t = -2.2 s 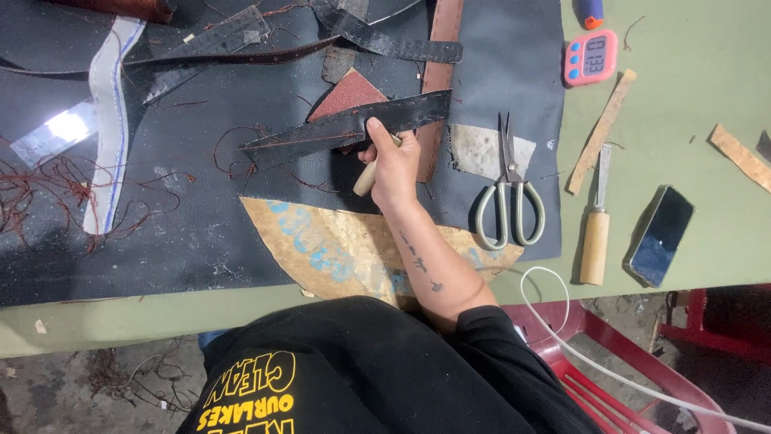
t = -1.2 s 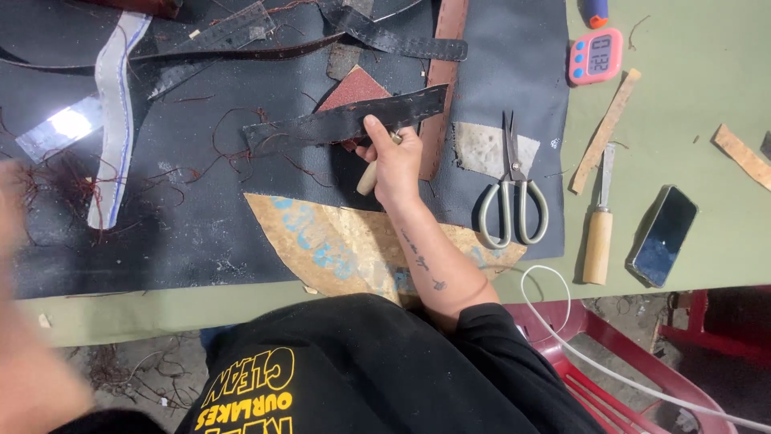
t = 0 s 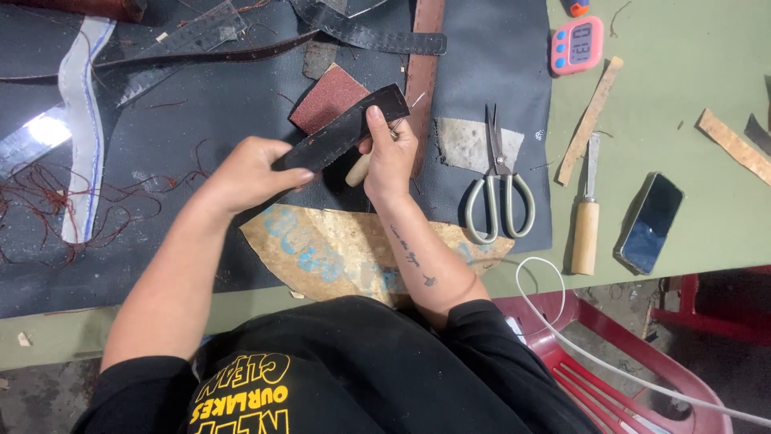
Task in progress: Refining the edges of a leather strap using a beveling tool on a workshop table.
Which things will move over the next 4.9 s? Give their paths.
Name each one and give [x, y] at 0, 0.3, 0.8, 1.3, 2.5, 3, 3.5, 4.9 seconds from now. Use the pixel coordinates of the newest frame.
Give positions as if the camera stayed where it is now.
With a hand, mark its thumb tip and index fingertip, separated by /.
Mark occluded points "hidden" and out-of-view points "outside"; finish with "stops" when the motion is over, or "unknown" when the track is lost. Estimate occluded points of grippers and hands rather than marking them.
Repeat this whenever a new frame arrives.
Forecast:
black leather strap with grey underside: [323, 142] [288, 157] [310, 146] [297, 130] [274, 122] [282, 127] [301, 133] [289, 134]
wooden-handled awl tool: [376, 147] [373, 155] [374, 155] [373, 150] [312, 166] [309, 166] [313, 164] [326, 177]
reddish-brown stitching thread: [205, 169] [187, 192] [171, 194] [163, 140] [163, 140] [163, 140] [163, 140] [278, 133]
left hand: [306, 178]/[300, 179] [153, 213]/[154, 186] [297, 176]/[295, 170] [292, 135]/[293, 134] [262, 125]/[273, 119] [275, 126]/[281, 122] [291, 134]/[297, 136] [299, 142]/[286, 126]
right hand: [373, 112]/[373, 126] [372, 113]/[372, 126] [372, 113]/[375, 122] [392, 105]/[380, 100] [303, 169]/[299, 140] [302, 169]/[294, 142] [304, 163]/[299, 140] [323, 158]/[303, 142]

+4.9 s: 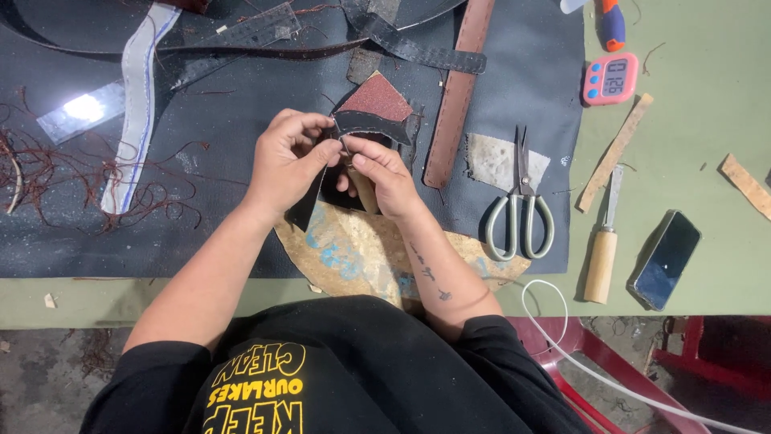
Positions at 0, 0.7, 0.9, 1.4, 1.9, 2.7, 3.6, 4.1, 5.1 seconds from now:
black leather strap with grey underside: [330, 133] [330, 134] [333, 131] [338, 125] [333, 125] [342, 123] [342, 118] [349, 119] [339, 130]
reddish-brown stitching thread: [334, 130] [331, 123] [336, 121] [351, 122] [343, 116] [333, 134] [202, 135] stops
left hand: [340, 142]/[330, 125] [317, 121]/[325, 122] [323, 123]/[328, 119] [330, 127]/[333, 128] [320, 105]/[324, 115] [302, 142]/[307, 144] [341, 142]/[335, 117] [337, 127]/[342, 124] [331, 123]/[333, 131]
right hand: [358, 159]/[341, 142] [347, 161]/[335, 143] [347, 159]/[335, 142] [351, 155]/[342, 136] [346, 157]/[340, 136] [353, 152]/[349, 132] [356, 146]/[353, 125] [353, 155]/[351, 132] [349, 160]/[344, 138]

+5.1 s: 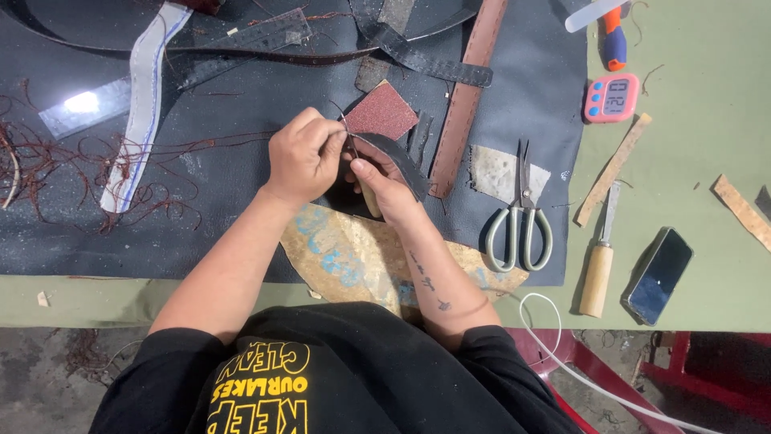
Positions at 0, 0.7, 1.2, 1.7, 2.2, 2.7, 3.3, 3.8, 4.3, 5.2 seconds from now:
black leather strap with grey underside: [347, 135] [334, 135] [334, 135] [334, 141] [337, 144] [340, 130] [352, 126] [335, 120] [354, 120] [355, 194]
wooden-handled awl tool: [363, 181] [357, 172] [361, 181] [364, 184] [366, 189] [365, 169] [372, 178] [362, 167] [391, 175] [392, 173]
left hand: [340, 128]/[342, 135] [320, 122]/[325, 133] [320, 123]/[326, 133] [322, 126]/[329, 132] [334, 130]/[340, 139] [334, 132]/[336, 108] [337, 120]/[346, 127] [323, 114]/[332, 113] [334, 127]/[341, 127] [347, 200]/[350, 184]
right hand: [355, 165]/[350, 142] [349, 168]/[346, 142] [352, 168]/[344, 144] [353, 172]/[343, 146] [355, 174]/[341, 147] [358, 159]/[348, 147] [368, 154]/[352, 143] [357, 159]/[347, 151] [379, 141]/[400, 115] [482, 227]/[510, 207]

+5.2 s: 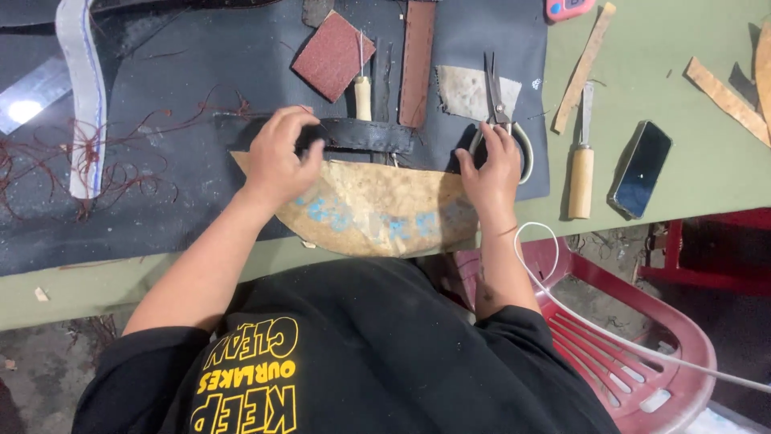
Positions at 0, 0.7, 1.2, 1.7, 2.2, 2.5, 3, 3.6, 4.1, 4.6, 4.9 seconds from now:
black leather strap with grey underside: [325, 133] [330, 136] [323, 133] [318, 134] [297, 88] [295, 91] [283, 87] [313, 105] [323, 118] [296, 111] [301, 111]
large metal scissors: [496, 121] [495, 123] [508, 122] [368, 185] [368, 175] [356, 177] [351, 185] [350, 164] [354, 159] [405, 127] [406, 112]
left hand: [318, 141]/[317, 122] [328, 145]/[327, 147] [317, 133]/[319, 125] [316, 137]/[312, 148] [302, 97]/[306, 99] [300, 91]/[297, 91] [285, 84]/[286, 85] [307, 106]/[312, 112] [322, 118]/[323, 126] [293, 117]/[297, 122] [300, 117]/[304, 125]
right hand: [460, 150]/[484, 123] [471, 144]/[499, 124] [496, 151]/[521, 128] [374, 206]/[357, 212] [403, 171]/[348, 198] [400, 176]/[338, 205] [391, 178]/[335, 211] [396, 160]/[333, 192] [415, 160]/[329, 188] [395, 142]/[389, 140] [404, 141]/[423, 116]

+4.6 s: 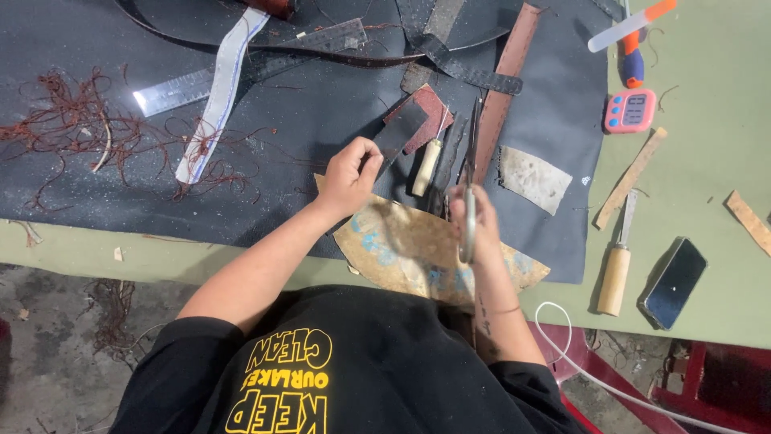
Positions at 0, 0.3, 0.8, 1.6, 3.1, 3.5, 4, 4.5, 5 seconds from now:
black leather strap with grey underside: [381, 152] [384, 153] [398, 165] [412, 173] [446, 177] [445, 179] [440, 179] [440, 175] [431, 176]
large metal scissors: [469, 187] [467, 175] [495, 163] stops
reddish-brown stitching thread: [277, 153] [277, 153] [277, 153] [277, 153] hidden hidden hidden [216, 118] [207, 152]
white strip with blue lines: [224, 92] [224, 92] [224, 92] [224, 92] [225, 79] [229, 80] [232, 85] [232, 71] [224, 100]
left hand: [377, 156]/[378, 161] [382, 158]/[383, 165] [393, 177]/[392, 177] [405, 189]/[407, 192] [210, 128]/[187, 109] [246, 137]/[199, 100] [237, 135]/[225, 116] [210, 115]/[205, 118] [186, 116]/[195, 118]
right hand: [459, 197]/[449, 195] [461, 199]/[482, 182] [489, 184]/[520, 165] [414, 182]/[410, 141] [450, 147]/[452, 138] [447, 153]/[448, 143] [446, 155]/[445, 144] [445, 153]/[445, 139] [438, 154]/[440, 139]

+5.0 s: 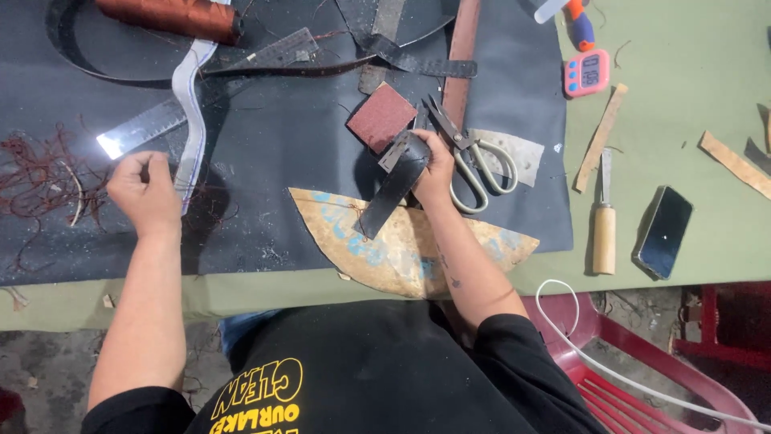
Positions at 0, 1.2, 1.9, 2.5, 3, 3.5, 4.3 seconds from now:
black leather strap with grey underside: [405, 171] [397, 164] [388, 153] [498, 120] [449, 143] [379, 160] [372, 177]
reddish-brown stitching thread: [181, 187] [270, 187] [213, 185] [246, 180] [269, 177] stops
left hand: [157, 157]/[166, 158] [260, 215]/[246, 189] [159, 197]/[165, 196] unknown
right hand: [407, 149]/[407, 134] [424, 146]/[417, 135] [442, 142]/[434, 127] [547, 107]/[538, 108] [463, 143]/[453, 122] [394, 147]/[400, 140] [397, 177]/[385, 164]

